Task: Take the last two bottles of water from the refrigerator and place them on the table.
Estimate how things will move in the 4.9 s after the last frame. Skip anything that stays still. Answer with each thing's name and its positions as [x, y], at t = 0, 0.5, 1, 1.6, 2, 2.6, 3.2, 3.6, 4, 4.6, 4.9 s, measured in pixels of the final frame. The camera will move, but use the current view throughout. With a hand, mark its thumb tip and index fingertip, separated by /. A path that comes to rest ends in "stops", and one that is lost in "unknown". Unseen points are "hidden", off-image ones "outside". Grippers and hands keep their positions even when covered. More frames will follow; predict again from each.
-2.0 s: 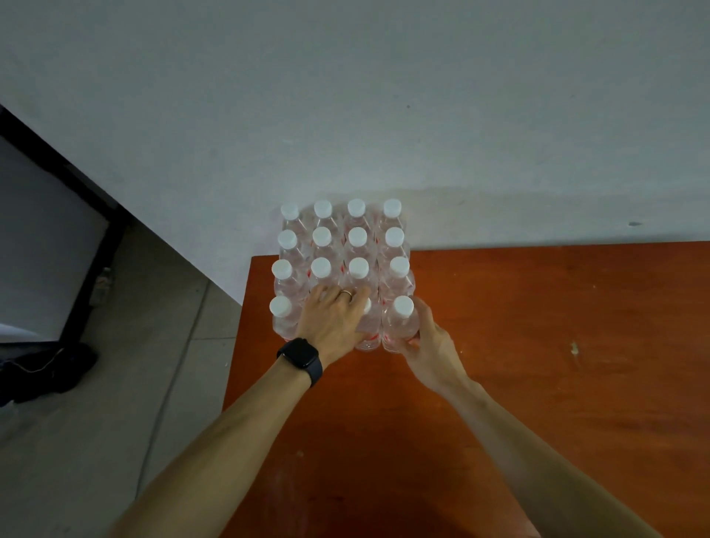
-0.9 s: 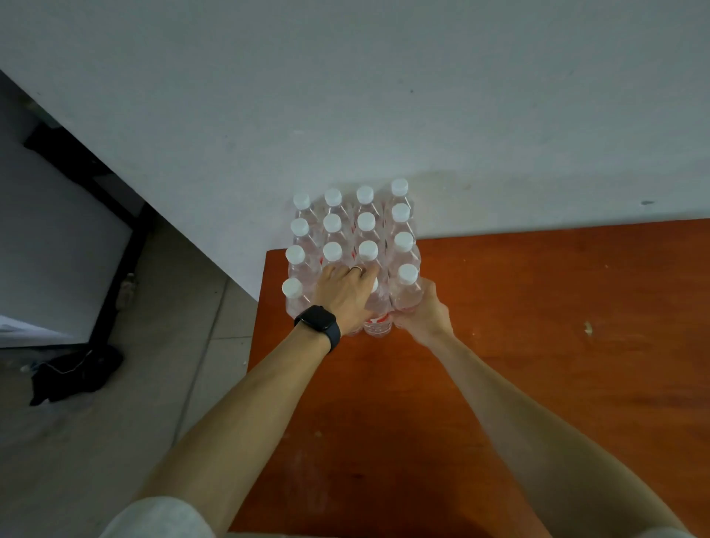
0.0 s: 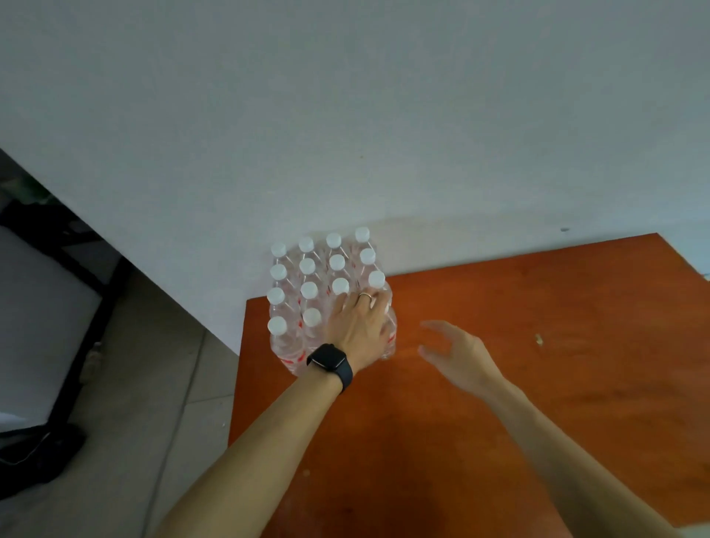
left hand: [388, 321]/[385, 292] outside unknown
right hand: [420, 347]/[421, 320] outside unknown

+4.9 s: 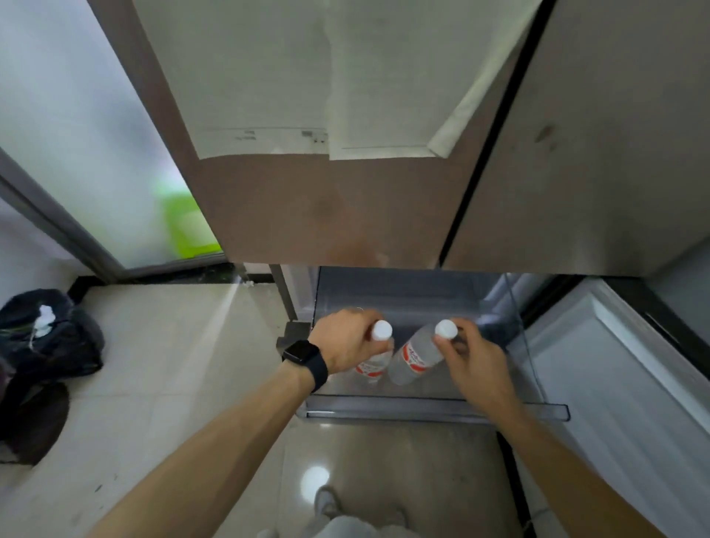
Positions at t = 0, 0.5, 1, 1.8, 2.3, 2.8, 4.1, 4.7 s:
clear water bottle with white cap and red label: [376, 355] [393, 333] [391, 334] [36, 512] hidden hidden hidden hidden
clear water bottle with white cap and red label: [419, 354] [432, 344] [430, 345] [127, 527] hidden hidden hidden hidden
left hand: [393, 340]/[380, 327] [404, 354]/[401, 311] [412, 353]/[406, 319] outside unknown
right hand: [438, 339]/[445, 323] [407, 358]/[420, 333] [408, 361]/[420, 337] outside/[104, 488] unknown

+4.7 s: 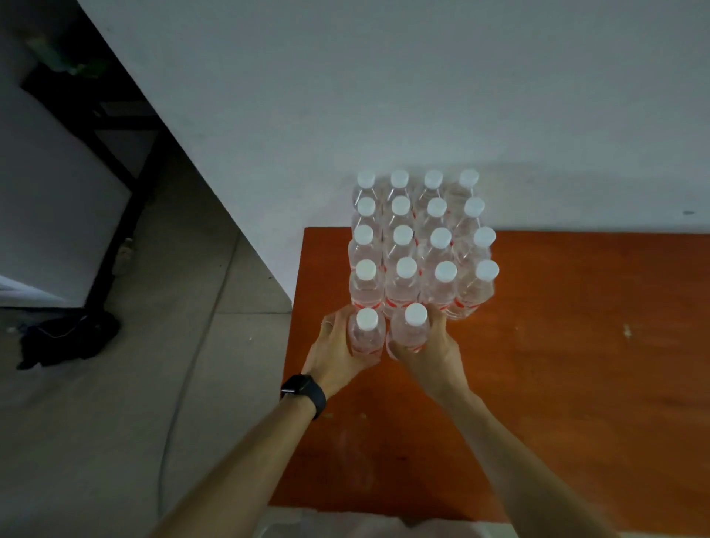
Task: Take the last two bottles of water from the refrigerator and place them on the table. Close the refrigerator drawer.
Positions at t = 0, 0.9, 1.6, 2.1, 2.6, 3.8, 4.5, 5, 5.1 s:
left hand: [385, 351]/[360, 305] [377, 334]/[352, 291] [385, 336]/[360, 299] [386, 334]/[370, 301] [416, 332]/[406, 280] unknown
right hand: [392, 342]/[422, 303] [388, 336]/[416, 301] [386, 336]/[414, 302] [394, 339]/[418, 306] [468, 377]/[471, 346] unknown

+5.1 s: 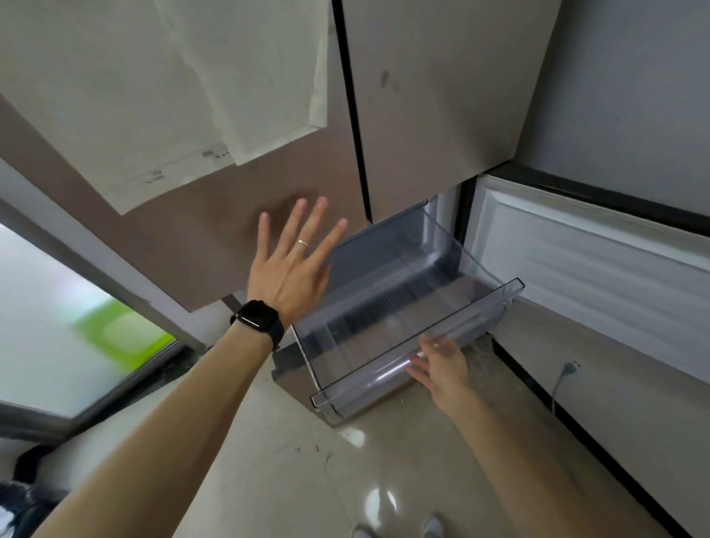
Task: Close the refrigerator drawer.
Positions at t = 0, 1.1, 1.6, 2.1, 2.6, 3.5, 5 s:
clear plastic refrigerator drawer: [397, 314] [378, 255] [377, 250] [387, 246] [387, 246] [387, 246] hidden
refrigerator compartment door with white lining: [599, 272] [599, 272] [599, 272] [599, 272] [633, 271] [540, 367] [373, 274]
left hand: [323, 263]/[336, 216] [328, 246]/[339, 213] [326, 245]/[339, 212] [353, 269]/[361, 210] [389, 164]/[419, 92] [371, 168]/[406, 111] [265, 213]/[272, 168]
right hand: [418, 344]/[424, 339] [352, 247]/[357, 247] [347, 251]/[350, 244] [410, 282]/[406, 258] [543, 196]/[562, 175] [495, 227]/[503, 197] [324, 273]/[363, 259]

